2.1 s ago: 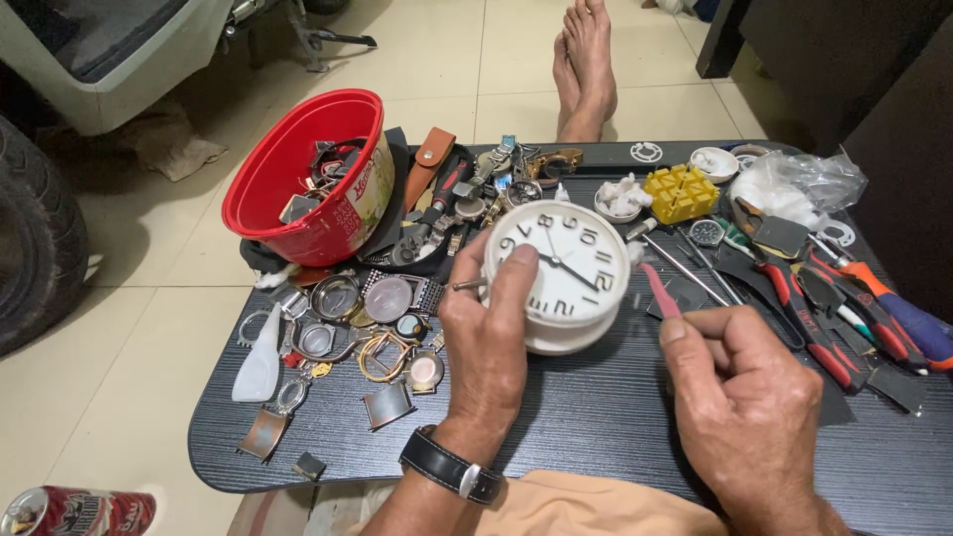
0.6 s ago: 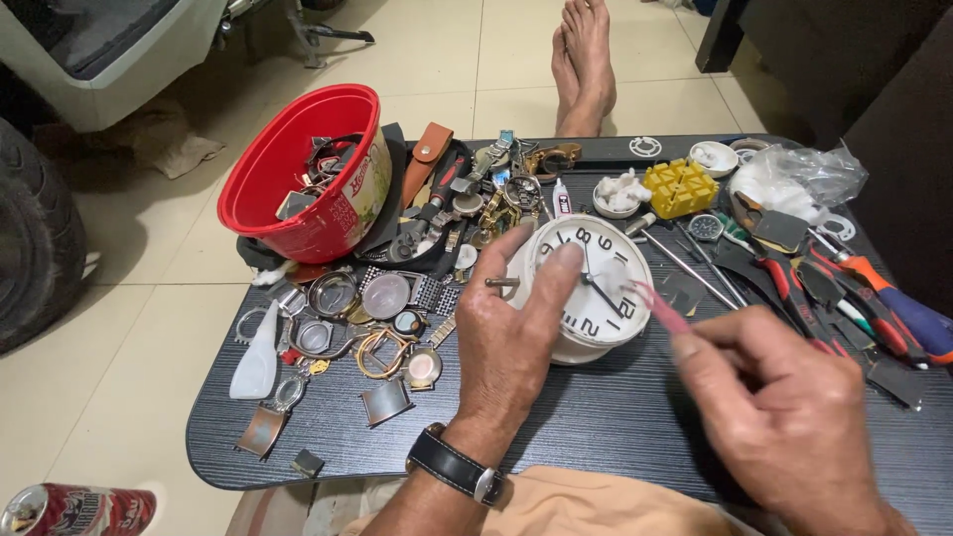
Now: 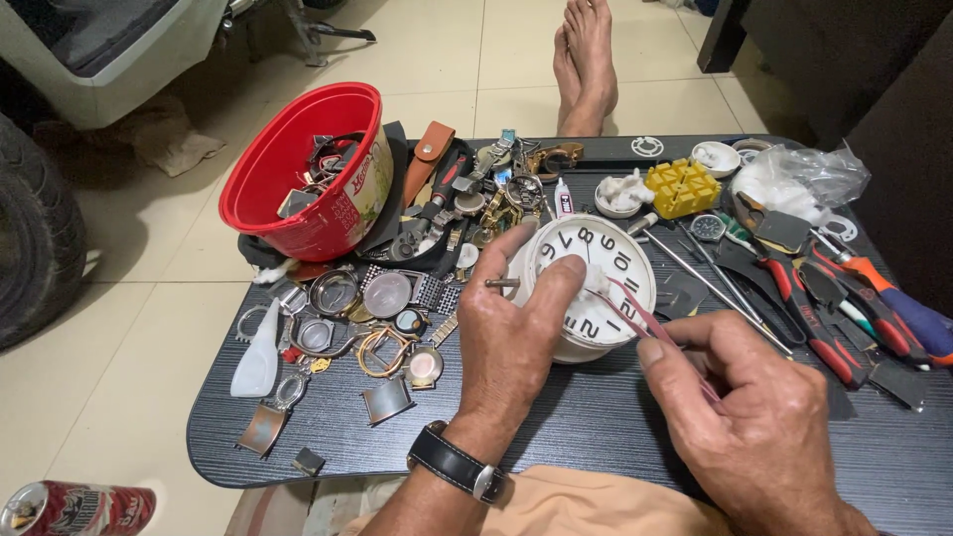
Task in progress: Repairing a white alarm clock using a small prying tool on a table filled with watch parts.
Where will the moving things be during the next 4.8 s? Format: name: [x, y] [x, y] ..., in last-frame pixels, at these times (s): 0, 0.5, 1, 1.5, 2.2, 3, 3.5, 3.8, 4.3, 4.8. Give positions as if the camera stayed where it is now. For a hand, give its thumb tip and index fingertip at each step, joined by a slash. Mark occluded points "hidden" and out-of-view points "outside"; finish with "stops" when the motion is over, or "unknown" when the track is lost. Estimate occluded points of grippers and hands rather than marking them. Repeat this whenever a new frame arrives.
pink tweezers: [655, 331] [635, 276] [621, 243] [670, 228] [715, 341] [590, 313] [580, 298] [637, 352] [695, 340] [715, 294]
small white cotton wad: [597, 278] [589, 251] [567, 226] [619, 208] [662, 319] [540, 280] [531, 257] [582, 311] [655, 317] [660, 265]
left hand: [570, 272]/[538, 228] [625, 303]/[543, 223] [636, 320]/[559, 217] [634, 317]/[552, 223] [535, 245]/[517, 240] [511, 242]/[551, 266] [506, 244]/[524, 232] [502, 242]/[523, 230] [503, 243]/[524, 232] [517, 244]/[549, 260]
right hand: [655, 356]/[660, 347] [656, 310]/[657, 314] [659, 267]/[657, 277] [709, 247]/[717, 266] [748, 370]/[745, 385] [609, 340]/[611, 346] [599, 328]/[603, 331] [663, 390]/[666, 398] [712, 364]/[723, 373] [731, 321]/[720, 335]

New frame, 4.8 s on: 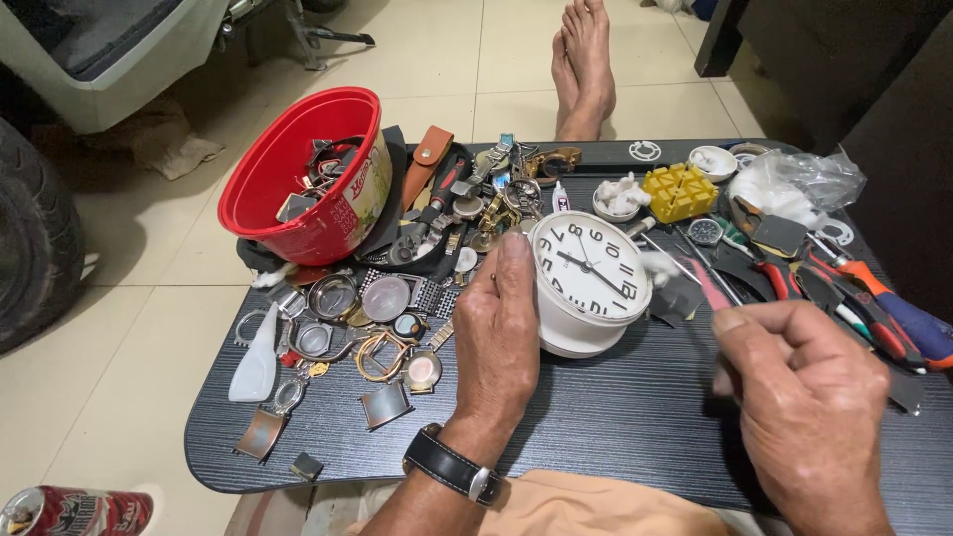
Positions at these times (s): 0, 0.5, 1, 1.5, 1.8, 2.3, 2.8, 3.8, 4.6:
pink tweezers: [713, 295] [632, 305] [680, 310] [650, 307] [653, 313] [647, 322] [677, 321] [685, 291] [613, 356]
small white cotton wad: [658, 266] [609, 265] [598, 264] [593, 264] [585, 281] [588, 276] [635, 284] [651, 247] [574, 321]
left hand: [515, 246]/[548, 262] [587, 266]/[523, 230] [581, 273]/[526, 230] [565, 270]/[527, 225] [567, 267]/[530, 230] [568, 267]/[524, 232] [555, 246]/[522, 232] [561, 259]/[541, 242] [544, 244]/[523, 225]
right hand: [729, 322]/[718, 336] [654, 336]/[646, 343] [689, 333]/[700, 327] [660, 336]/[664, 322] [659, 341]/[661, 326] [647, 342]/[655, 340] [695, 348]/[700, 352] [702, 319]/[693, 332] [634, 389]/[632, 395]

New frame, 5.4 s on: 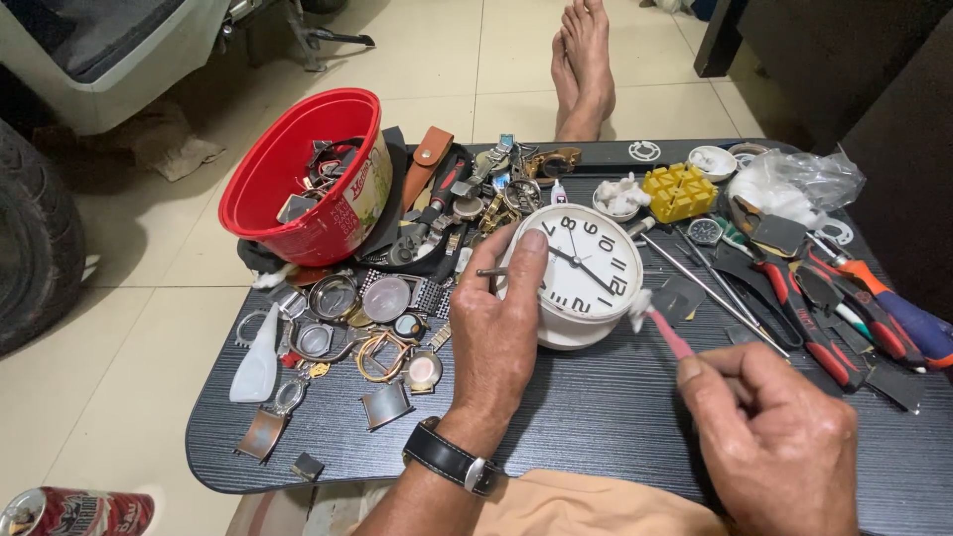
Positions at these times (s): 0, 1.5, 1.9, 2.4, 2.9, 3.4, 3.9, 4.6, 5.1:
white alarm clock: [575, 272] [598, 285] [589, 276] [588, 277] [584, 274] [593, 278] [617, 289] [615, 288] [606, 284]
pink tweezers: [672, 339] [682, 275] [654, 326] [651, 332] [651, 332] [674, 282] [693, 248] [711, 258] [622, 259]
small white cotton wad: [639, 307] [636, 228] [595, 276] [598, 279] [593, 277] [624, 251] [655, 226] [655, 224] [572, 254]
left hand: [536, 248]/[519, 230] [597, 293]/[539, 221] [572, 273]/[526, 222] [579, 273]/[530, 228] [573, 272]/[523, 232] [587, 281]/[532, 225] [621, 329]/[571, 220] [619, 323]/[566, 216] [624, 328]/[573, 235]
right hand: [696, 372]/[697, 382] [712, 320]/[710, 329] [651, 353]/[659, 340] [649, 358]/[656, 335] [641, 356]/[655, 330] [683, 311]/[687, 304] [714, 269]/[701, 292] [729, 279]/[720, 299] [659, 274]/[683, 308]

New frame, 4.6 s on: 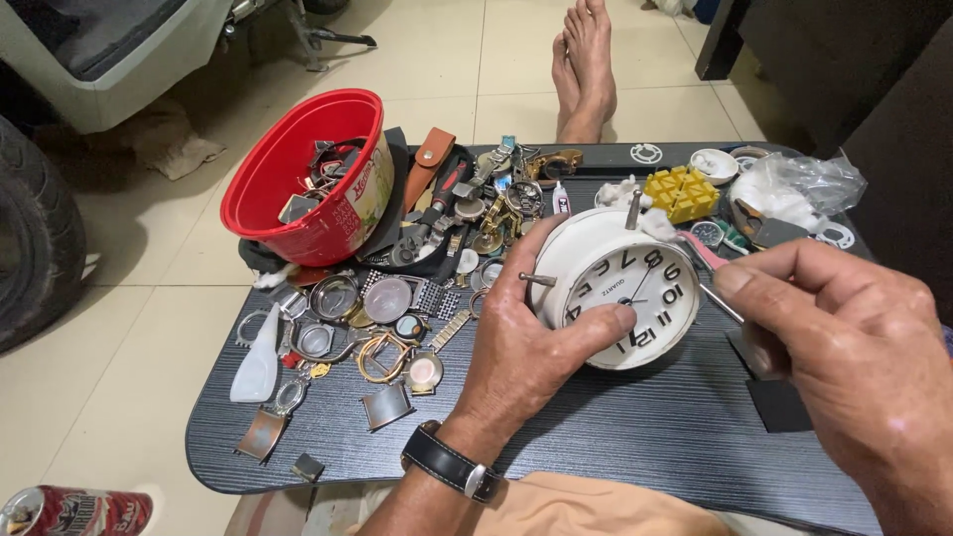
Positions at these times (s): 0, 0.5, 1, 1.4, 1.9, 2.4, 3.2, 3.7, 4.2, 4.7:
white alarm clock: [616, 289] [608, 285] [612, 288] [615, 289] [625, 291] [611, 287] [566, 260] [569, 261] [557, 246] [556, 242]
pink tweezers: [712, 259] [624, 260] [629, 249] [633, 265] [706, 244] [716, 278] [682, 250] [684, 267] [659, 283] [661, 294]
small white cotton wad: [657, 225] [573, 255] [585, 240] [584, 257] [673, 226] [663, 227] [646, 229] [644, 240] [628, 252] [626, 258]
left hand: [621, 324]/[567, 217] [625, 329]/[574, 235] [633, 334]/[584, 233] [630, 336]/[583, 232] [632, 334]/[582, 231] [611, 318]/[569, 247] [512, 243]/[540, 238] [498, 239]/[536, 222] [489, 227]/[531, 218] [495, 229]/[541, 233]
right hand: [730, 280]/[721, 301] [660, 276]/[684, 310] [659, 263]/[692, 288] [660, 285]/[696, 333] [731, 269]/[723, 282] [745, 305]/[733, 315] [709, 277]/[696, 300] [709, 290]/[697, 308] [676, 320]/[673, 327] [674, 329]/[669, 336]

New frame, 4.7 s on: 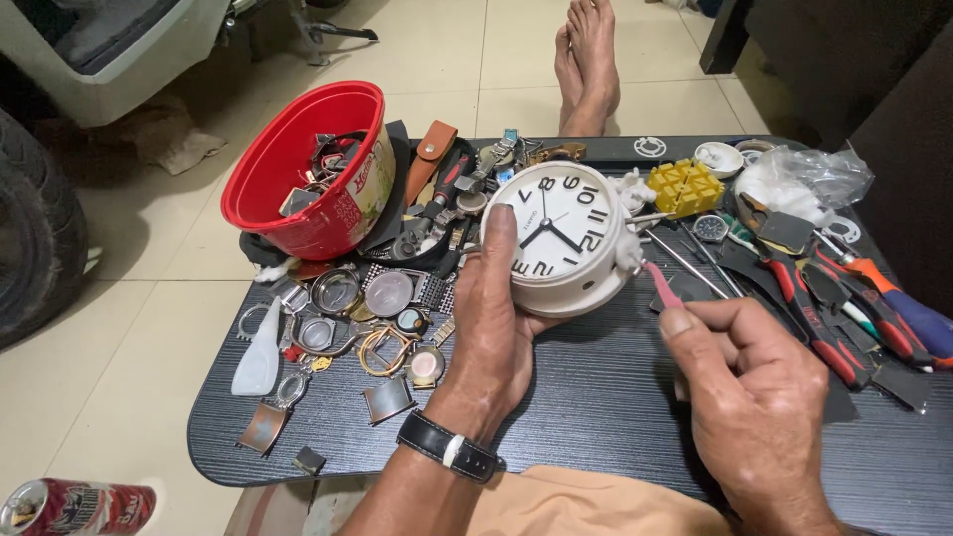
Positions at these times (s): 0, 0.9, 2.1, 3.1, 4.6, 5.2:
pink tweezers: [664, 290] [673, 273] [639, 322] [660, 279] [645, 291] [668, 278]
small white cotton wad: [630, 253] [642, 240] [591, 290] [624, 254] [588, 264] [641, 243]
left hand: [497, 223]/[544, 228] [509, 226]/[542, 237] [589, 264]/[520, 216] [523, 247]/[504, 208] [570, 257]/[508, 211] [541, 240]/[517, 212]
right hand: [677, 326]/[672, 332] [685, 303]/[678, 309] [640, 343]/[641, 336] [670, 309]/[676, 307] [648, 320]/[656, 305] [672, 309]/[668, 319]

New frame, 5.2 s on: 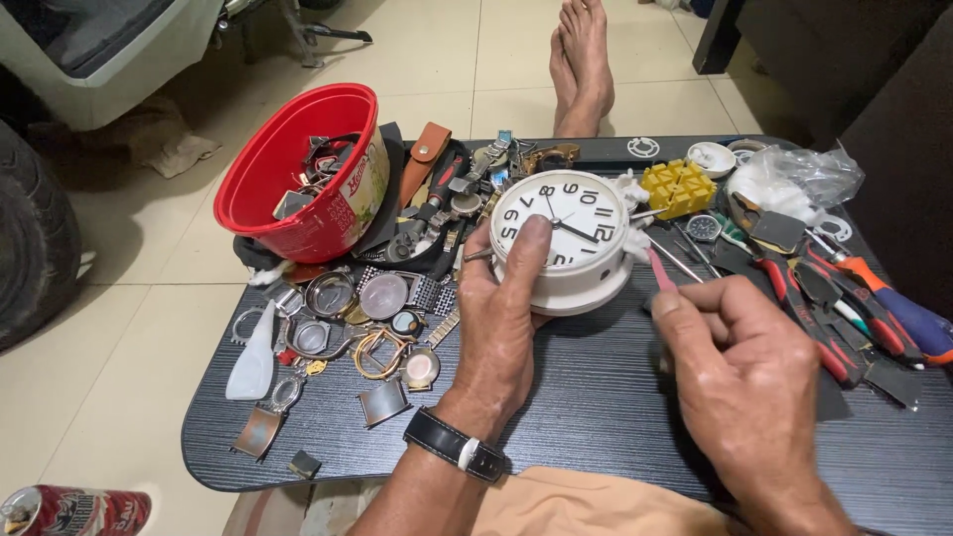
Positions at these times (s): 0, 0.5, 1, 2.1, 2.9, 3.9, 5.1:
white alarm clock: [561, 240] [553, 233] [555, 236] [573, 229] [575, 237] [599, 244] [597, 247]
pink tweezers: [663, 277] [636, 288] [653, 279] [665, 297] [661, 298] [685, 280] [635, 299]
small white cotton wad: [636, 243] [612, 256] [627, 249] [639, 264] [639, 257] [676, 232] [595, 274]
left hand: [536, 240]/[512, 212] [474, 226]/[517, 222] [489, 236]/[515, 220] [513, 240]/[538, 226] [533, 261]/[545, 230] [565, 276]/[542, 227] [573, 264]/[540, 219]
right hand: [667, 308]/[663, 318] [640, 325]/[638, 333] [657, 312]/[653, 325] [670, 331]/[672, 331] [659, 329]/[671, 333] [677, 314]/[694, 309] [654, 327]/[653, 332]

